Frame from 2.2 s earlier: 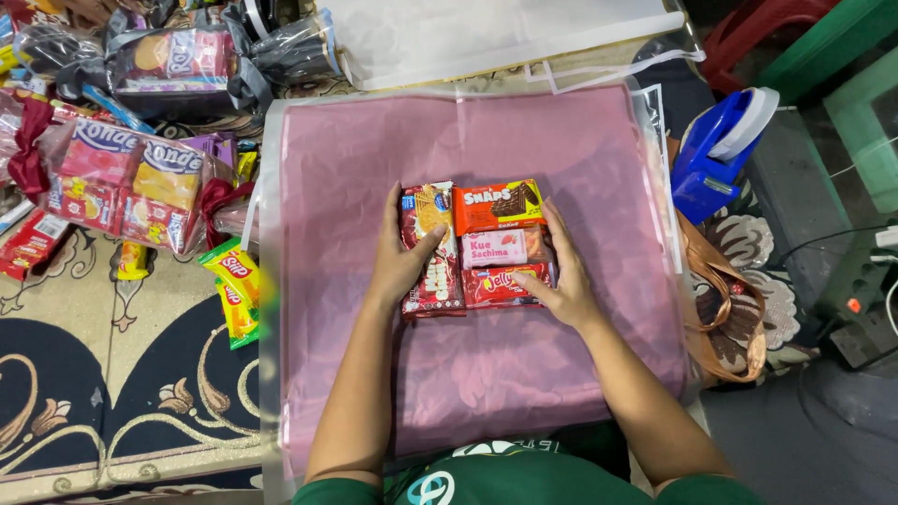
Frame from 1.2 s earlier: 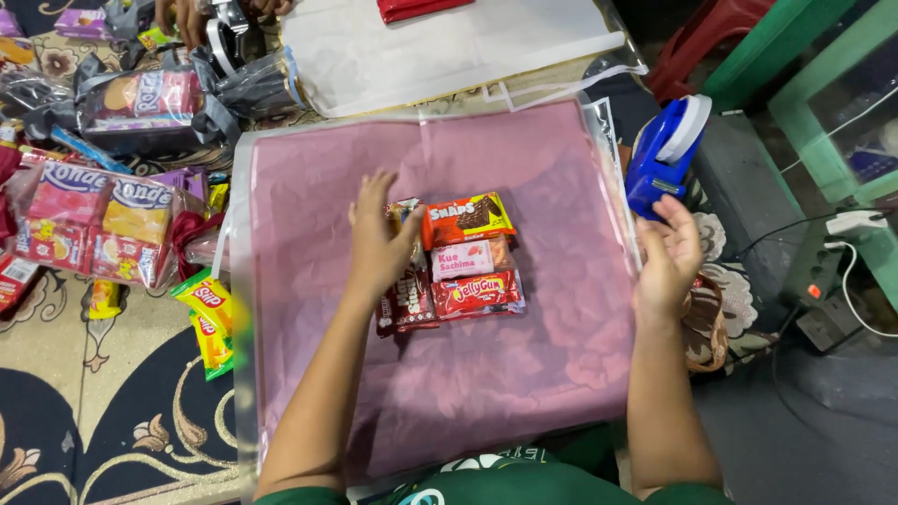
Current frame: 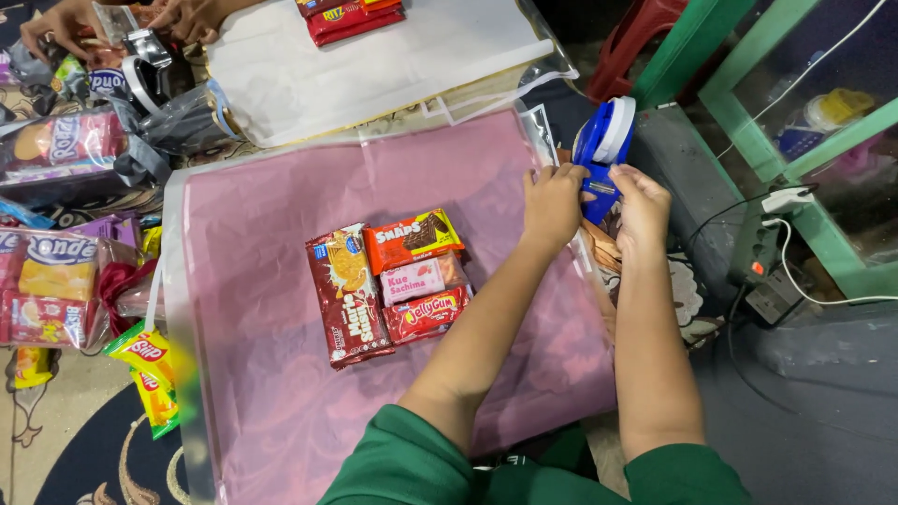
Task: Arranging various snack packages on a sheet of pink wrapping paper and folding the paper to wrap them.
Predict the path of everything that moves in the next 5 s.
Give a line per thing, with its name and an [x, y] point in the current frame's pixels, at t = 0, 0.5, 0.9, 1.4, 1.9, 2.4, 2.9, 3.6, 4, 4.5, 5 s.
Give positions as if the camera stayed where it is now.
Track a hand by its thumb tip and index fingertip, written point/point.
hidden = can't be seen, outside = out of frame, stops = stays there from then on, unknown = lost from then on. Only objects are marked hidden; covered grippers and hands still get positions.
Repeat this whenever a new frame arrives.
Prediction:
strip of clear tape: hidden [598, 218] [588, 253] [582, 273] [582, 270] [582, 273] [566, 259] [344, 283] stops
left hand: [587, 190]/[585, 176] [584, 194]/[582, 178] [582, 194]/[583, 177] [582, 190]/[585, 175] [606, 196]/[601, 207] [595, 206]/[599, 208] [584, 178]/[580, 186] [297, 200]/[296, 205] [305, 207]/[310, 205] [321, 206]/[320, 201] [326, 207]/[324, 204]
right hand: [601, 168]/[607, 168] [600, 231]/[597, 235] [580, 300]/[577, 304] [569, 356]/[571, 362] [560, 357]/[559, 350] [560, 354]/[559, 349] [554, 356]/[552, 352] [393, 378]/[393, 367] [389, 383]/[388, 363] [382, 382]/[389, 375] [381, 383]/[384, 383]

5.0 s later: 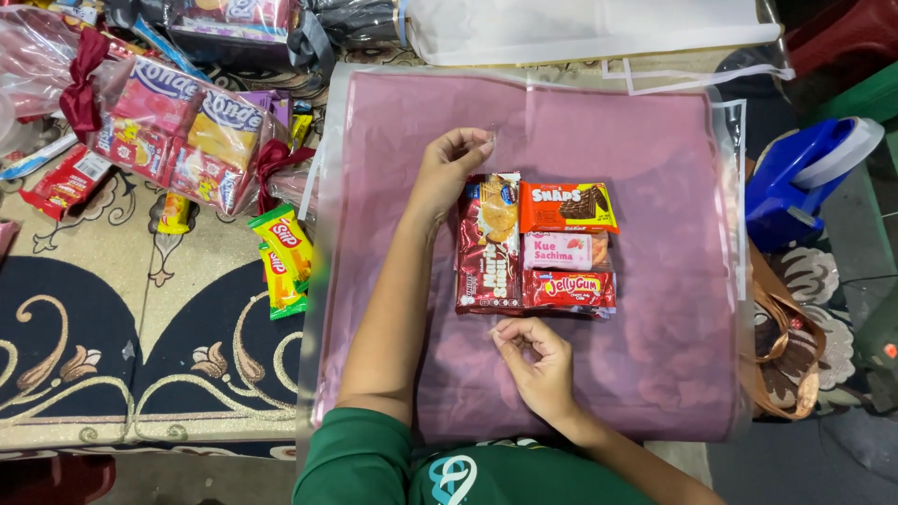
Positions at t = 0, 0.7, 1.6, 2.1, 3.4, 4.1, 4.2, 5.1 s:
left hand: [492, 146]/[490, 142] [486, 149]/[486, 145] [487, 164]/[485, 167] stops
right hand: [498, 339]/[502, 340] [498, 339]/[502, 340] [496, 331]/[490, 317] [492, 338]/[489, 313] [490, 346]/[492, 311] [487, 350]/[486, 344] stops

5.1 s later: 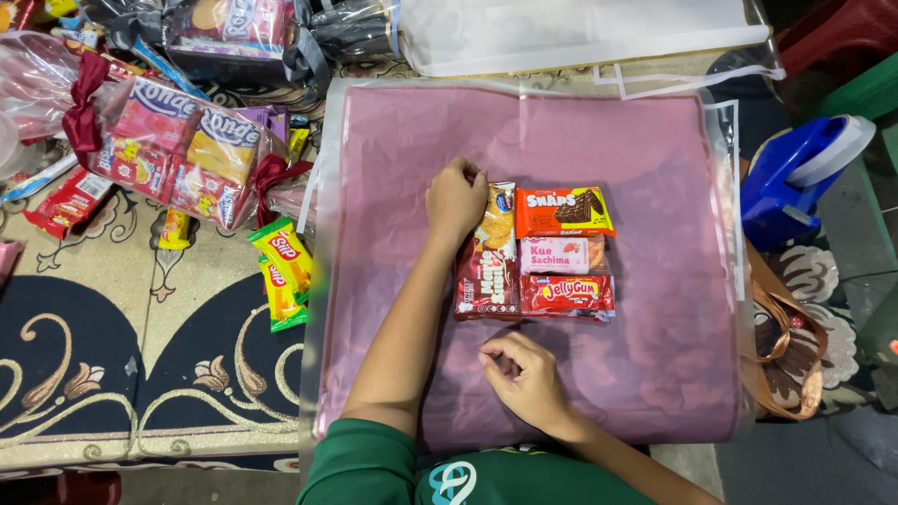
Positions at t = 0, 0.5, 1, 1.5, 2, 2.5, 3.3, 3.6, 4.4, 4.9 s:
left hand: [482, 172]/[477, 179] [482, 173]/[477, 181] [473, 174]/[477, 179] [469, 175]/[477, 177] [469, 177]/[469, 164] [466, 179]/[462, 158] [464, 180]/[460, 159] [463, 179]/[461, 159] [475, 159]/[465, 164] [463, 145]/[464, 167]
right hand: [484, 357]/[482, 354] [484, 339]/[484, 331] [504, 174]/[495, 164] [484, 171]/[474, 162] [491, 178]/[476, 174] [492, 186]/[479, 182] [496, 187]/[482, 181] [483, 175]/[470, 174] [590, 167]/[592, 145] [633, 194]/[627, 181]

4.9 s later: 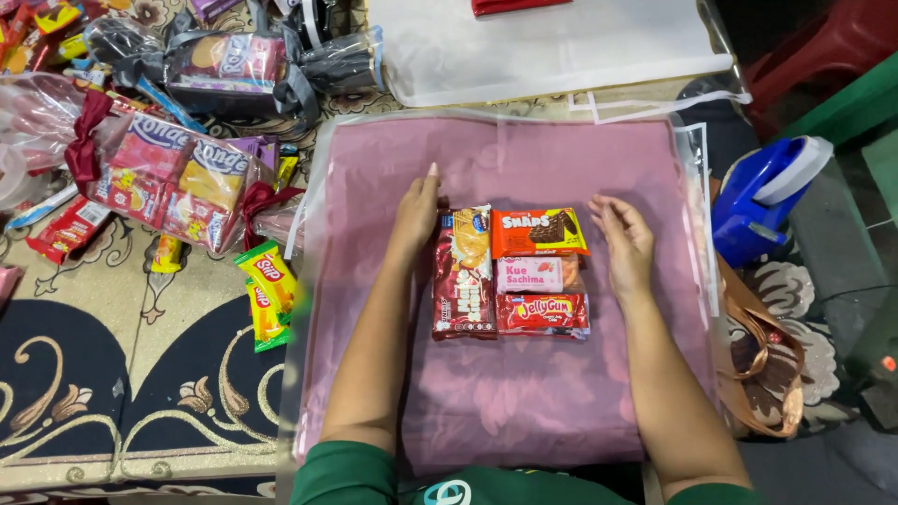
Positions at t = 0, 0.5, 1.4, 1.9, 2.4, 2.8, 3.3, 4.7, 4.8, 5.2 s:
left hand: [438, 166]/[444, 187] [387, 220]/[406, 207] [423, 232]/[430, 200] [430, 235]/[434, 201] [428, 233]/[432, 201] [424, 246]/[405, 201] [433, 273]/[416, 203] [423, 346]/[393, 299] [439, 372]/[409, 328] [508, 477]/[500, 408]
right hand: [606, 210]/[601, 198] [610, 207]/[593, 191] [592, 222]/[578, 193] [593, 221]/[578, 196] [597, 221]/[581, 195] [595, 240]/[593, 214] [590, 266]/[578, 228] [619, 339]/[635, 286] [600, 373]/[615, 325] [580, 484]/[565, 413]

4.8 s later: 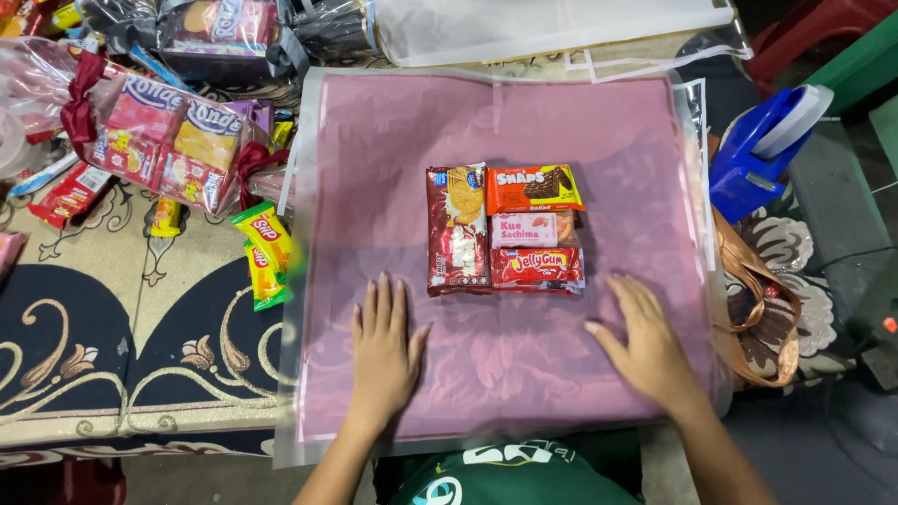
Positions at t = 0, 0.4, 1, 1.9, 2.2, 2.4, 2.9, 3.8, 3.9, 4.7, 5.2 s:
left hand: [432, 327]/[402, 285] [500, 426]/[491, 359] [486, 428]/[528, 405] [306, 393]/[310, 386] [298, 335]/[307, 350] [293, 330]/[301, 338] [332, 326]/[308, 318] [538, 400]/[527, 335] [539, 402]/[527, 336] [472, 379]/[453, 313] [440, 360]/[428, 342]
right hand: [591, 328]/[606, 279] [572, 438]/[557, 366] [596, 434]/[583, 396] [724, 380]/[712, 365] [725, 331]/[723, 325] [712, 326]/[717, 330] [705, 326]/[712, 332] [590, 364]/[597, 335] [553, 383]/[554, 340] [555, 378]/[563, 348] [566, 366]/[567, 348]

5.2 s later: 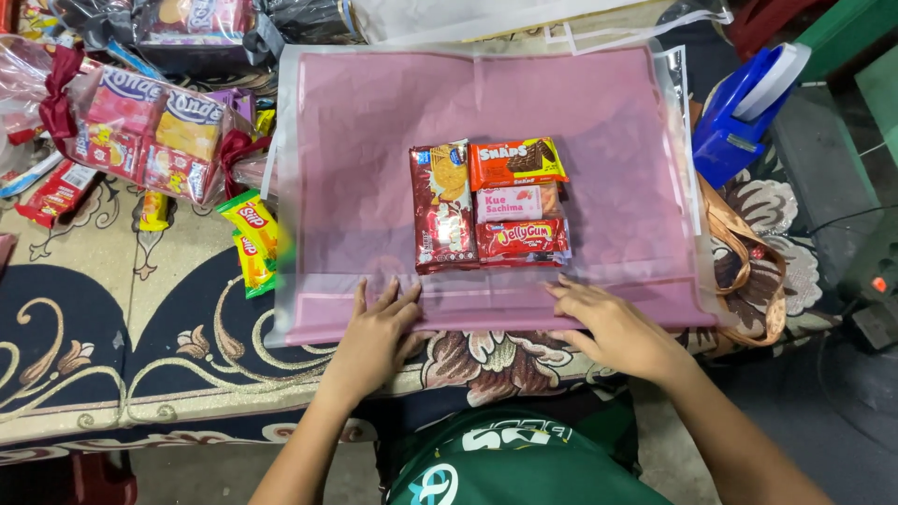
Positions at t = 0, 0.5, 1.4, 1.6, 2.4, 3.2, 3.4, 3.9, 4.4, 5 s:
left hand: [430, 337]/[418, 320] [410, 301]/[398, 294] [329, 279]/[311, 287] [326, 284]/[305, 285] [497, 330]/[507, 298] [470, 303]/[479, 291] [467, 298]/[470, 289] [422, 283]/[417, 279] [429, 276]/[409, 269] [430, 275]/[416, 273]
right hand: [554, 336]/[556, 319] [556, 296]/[572, 279] [564, 273]/[578, 273] [564, 273]/[579, 272] [566, 273]/[578, 269] [566, 293]/[576, 278] [568, 280]/[577, 271] [567, 269]/[583, 267] [567, 262]/[583, 267] [557, 268]/[569, 270]

